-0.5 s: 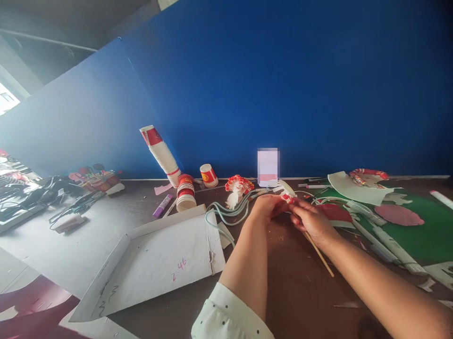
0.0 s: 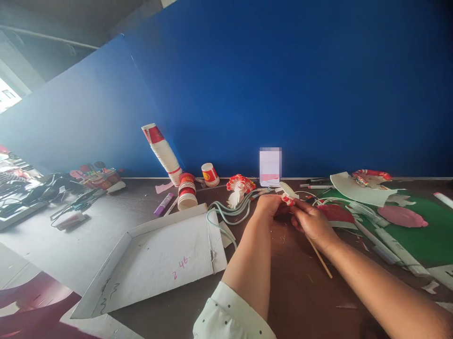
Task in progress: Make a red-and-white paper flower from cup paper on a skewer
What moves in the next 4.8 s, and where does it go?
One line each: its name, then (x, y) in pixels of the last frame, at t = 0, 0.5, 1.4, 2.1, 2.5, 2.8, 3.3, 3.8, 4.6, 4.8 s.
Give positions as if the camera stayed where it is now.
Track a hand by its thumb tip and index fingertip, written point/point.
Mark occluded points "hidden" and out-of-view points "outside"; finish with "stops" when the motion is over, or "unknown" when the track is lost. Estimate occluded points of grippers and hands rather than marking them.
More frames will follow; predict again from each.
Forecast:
red-and-white cut paper cup flower with white strips: (288, 193) (291, 192) (293, 193) (294, 195) (293, 195) (298, 194) (298, 195) (298, 194) (304, 190) (304, 190)
thin wooden skewer: (311, 243) (310, 243) (310, 243) (313, 242) (312, 243) (311, 242) (310, 243) (311, 243) (317, 235) (317, 236)
left hand: (293, 198)/(290, 197) (293, 198)/(291, 198) (291, 197)/(286, 199) (293, 194)/(289, 196) (294, 194)/(292, 195) (293, 194)/(290, 195) (292, 193)/(288, 196) (291, 194)/(288, 196) (275, 189)/(277, 196) (281, 191)/(278, 195)
right hand: (288, 204)/(283, 200) (287, 203)/(285, 199) (286, 204)/(286, 203) (288, 205)/(289, 204) (287, 204)/(289, 204) (288, 203)/(290, 201) (286, 205)/(289, 201) (286, 206)/(290, 202) (296, 202)/(299, 199) (296, 203)/(298, 200)

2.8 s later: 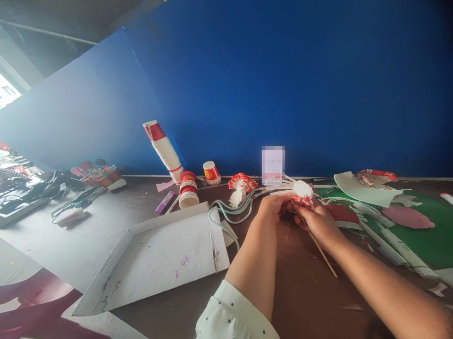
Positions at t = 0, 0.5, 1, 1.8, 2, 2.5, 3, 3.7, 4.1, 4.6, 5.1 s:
red-and-white cut paper cup flower with white strips: (302, 193) (302, 194) (302, 194) (308, 189) (308, 190) (291, 183) (315, 193) (318, 187) stops
left hand: (296, 194)/(294, 195) (296, 193)/(291, 195) (295, 194)/(292, 195) (278, 188)/(280, 196) (284, 190)/(281, 194) (276, 189)/(276, 192) (286, 194)/(289, 196) (289, 195)/(289, 195) stops
right hand: (291, 203)/(294, 201) (290, 204)/(293, 201) (289, 206)/(294, 202) (300, 201)/(303, 199) (300, 202)/(302, 199) (294, 206)/(293, 200) (292, 204)/(291, 196) (294, 202)/(290, 191) (292, 202)/(289, 193) stops

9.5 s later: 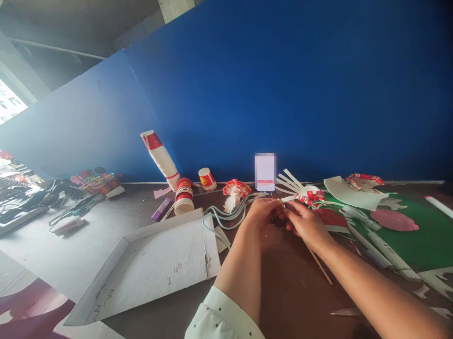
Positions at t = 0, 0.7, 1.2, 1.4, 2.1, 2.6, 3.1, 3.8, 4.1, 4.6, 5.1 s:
red-and-white cut paper cup flower with white strips: (309, 195) (311, 196) (311, 197) (309, 195) (309, 194) (310, 195) (308, 193) (308, 195) (308, 194) (290, 196) (303, 192)

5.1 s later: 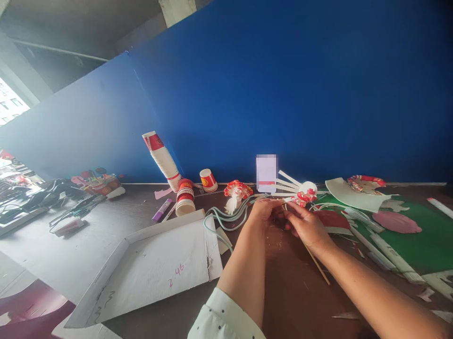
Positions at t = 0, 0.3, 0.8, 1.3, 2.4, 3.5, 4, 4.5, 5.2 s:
red-and-white cut paper cup flower with white strips: (305, 193) (305, 194) (301, 194) (297, 193) (298, 196) (302, 193) (304, 197) (302, 199) (311, 202)
right hand: (283, 210)/(280, 201) (283, 210)/(281, 201) (284, 210)/(281, 202) (284, 211)/(282, 201) (281, 210)/(281, 210) (282, 210)/(281, 205) (284, 208)/(281, 202) stops

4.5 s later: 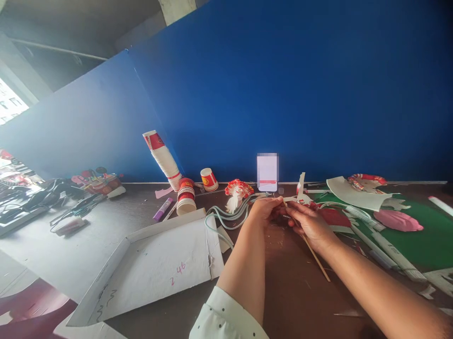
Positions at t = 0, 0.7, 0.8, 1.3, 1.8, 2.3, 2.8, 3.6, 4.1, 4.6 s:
red-and-white cut paper cup flower with white strips: (304, 198) (312, 201) (312, 202) (310, 202) (312, 201) (312, 200) (310, 200) (312, 200) (310, 198) (309, 194)

